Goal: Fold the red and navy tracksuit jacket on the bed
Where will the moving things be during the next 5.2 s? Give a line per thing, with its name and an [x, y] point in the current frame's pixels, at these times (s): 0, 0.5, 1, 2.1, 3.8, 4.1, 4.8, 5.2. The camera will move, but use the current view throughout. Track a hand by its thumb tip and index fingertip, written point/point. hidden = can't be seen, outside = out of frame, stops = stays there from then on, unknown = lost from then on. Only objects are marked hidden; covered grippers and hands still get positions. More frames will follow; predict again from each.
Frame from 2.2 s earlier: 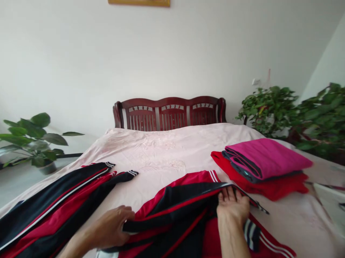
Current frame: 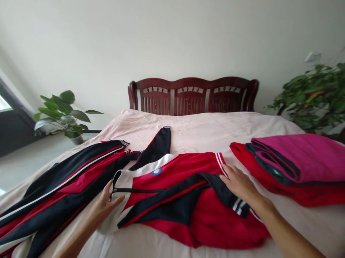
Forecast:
red and navy tracksuit jacket with blue badge: [181, 195] [177, 192] [180, 195] [182, 212] [188, 205] [184, 203] [183, 186] [181, 188]
right hand: [223, 173]/[222, 165] [251, 214]/[251, 203] [273, 229]/[262, 221] [267, 212]/[264, 209] unknown

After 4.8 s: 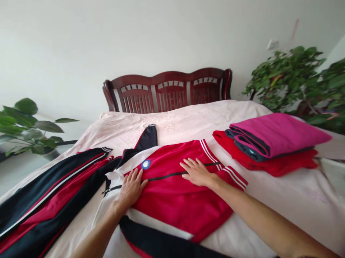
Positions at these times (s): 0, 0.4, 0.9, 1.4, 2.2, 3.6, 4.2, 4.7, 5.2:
red and navy tracksuit jacket with blue badge: [172, 183] [171, 184] [171, 189] [175, 192] [180, 188] [178, 195] [176, 184] stops
left hand: [144, 177]/[141, 166] [148, 199]/[152, 195] [189, 247]/[190, 246] outside [144, 182]/[141, 172] [120, 242]/[125, 234] [126, 194]/[126, 197] [124, 190]/[124, 192] [123, 205]/[118, 208]
right hand: [184, 170]/[182, 160] [229, 165]/[225, 163] [237, 173]/[230, 172] unknown

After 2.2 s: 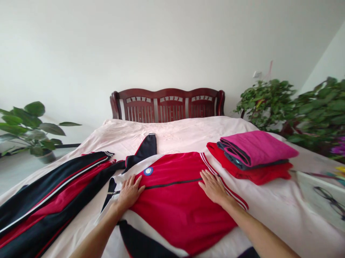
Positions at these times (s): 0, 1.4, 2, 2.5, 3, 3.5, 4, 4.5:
red and navy tracksuit jacket with blue badge: [175, 192] [174, 196] [173, 187] [173, 187] [173, 187] [168, 184] [168, 183] hidden
left hand: [143, 184]/[141, 175] [122, 233]/[126, 227] [127, 193]/[127, 196] [126, 188]/[126, 192] [125, 202]/[120, 205] [113, 207]/[115, 201] [112, 228]/[122, 205] unknown

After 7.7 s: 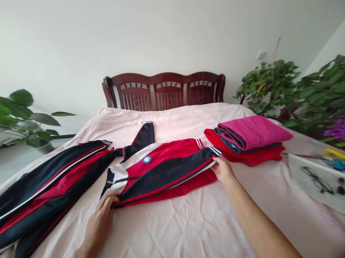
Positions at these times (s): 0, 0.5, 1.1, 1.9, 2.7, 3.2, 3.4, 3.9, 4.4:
red and navy tracksuit jacket with blue badge: [163, 172] [165, 173] [166, 171] [166, 174] [169, 172] stops
left hand: [112, 206]/[118, 202] [115, 209]/[121, 206] [147, 182]/[144, 178] [145, 186]/[140, 192] [126, 200]/[123, 207] [110, 204]/[114, 202] [98, 212]/[101, 211] [110, 221]/[112, 204] [108, 201]/[117, 192]
right hand: [212, 157]/[213, 156] [220, 166]/[221, 161] [219, 164]/[217, 159] [216, 157]/[215, 154] [221, 162]/[220, 160] unknown

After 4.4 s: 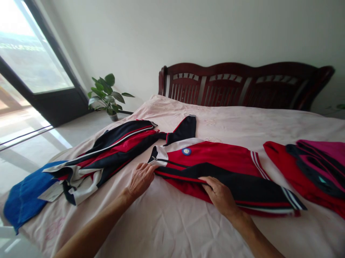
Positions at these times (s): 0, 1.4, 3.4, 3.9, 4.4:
red and navy tracksuit jacket with blue badge: [211, 172] [202, 186] stops
left hand: [152, 172]/[159, 168] [146, 183]/[159, 179] [154, 203]/[164, 191] [187, 166]/[189, 156] [170, 151]/[169, 144]
right hand: [206, 184]/[198, 179] [239, 198]/[236, 182] [266, 224]/[250, 202] [212, 166]/[211, 156] [235, 162]/[236, 156]

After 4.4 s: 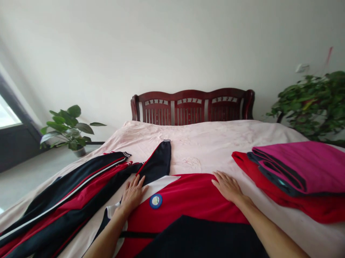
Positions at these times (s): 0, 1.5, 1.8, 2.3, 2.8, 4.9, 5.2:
red and navy tracksuit jacket with blue badge: [183, 221] [183, 221] [183, 221] [180, 211] [180, 225] [188, 239] [186, 237]
left hand: [146, 186]/[144, 177] [145, 185]/[142, 176] [144, 184]/[140, 176] [145, 178]/[144, 176] [139, 207]/[141, 205] unknown
right hand: [214, 180]/[213, 173] [217, 183]/[212, 179] [216, 179]/[213, 176] [218, 177]/[211, 175] [233, 197]/[223, 197] [203, 175]/[201, 173] [204, 180]/[203, 173]

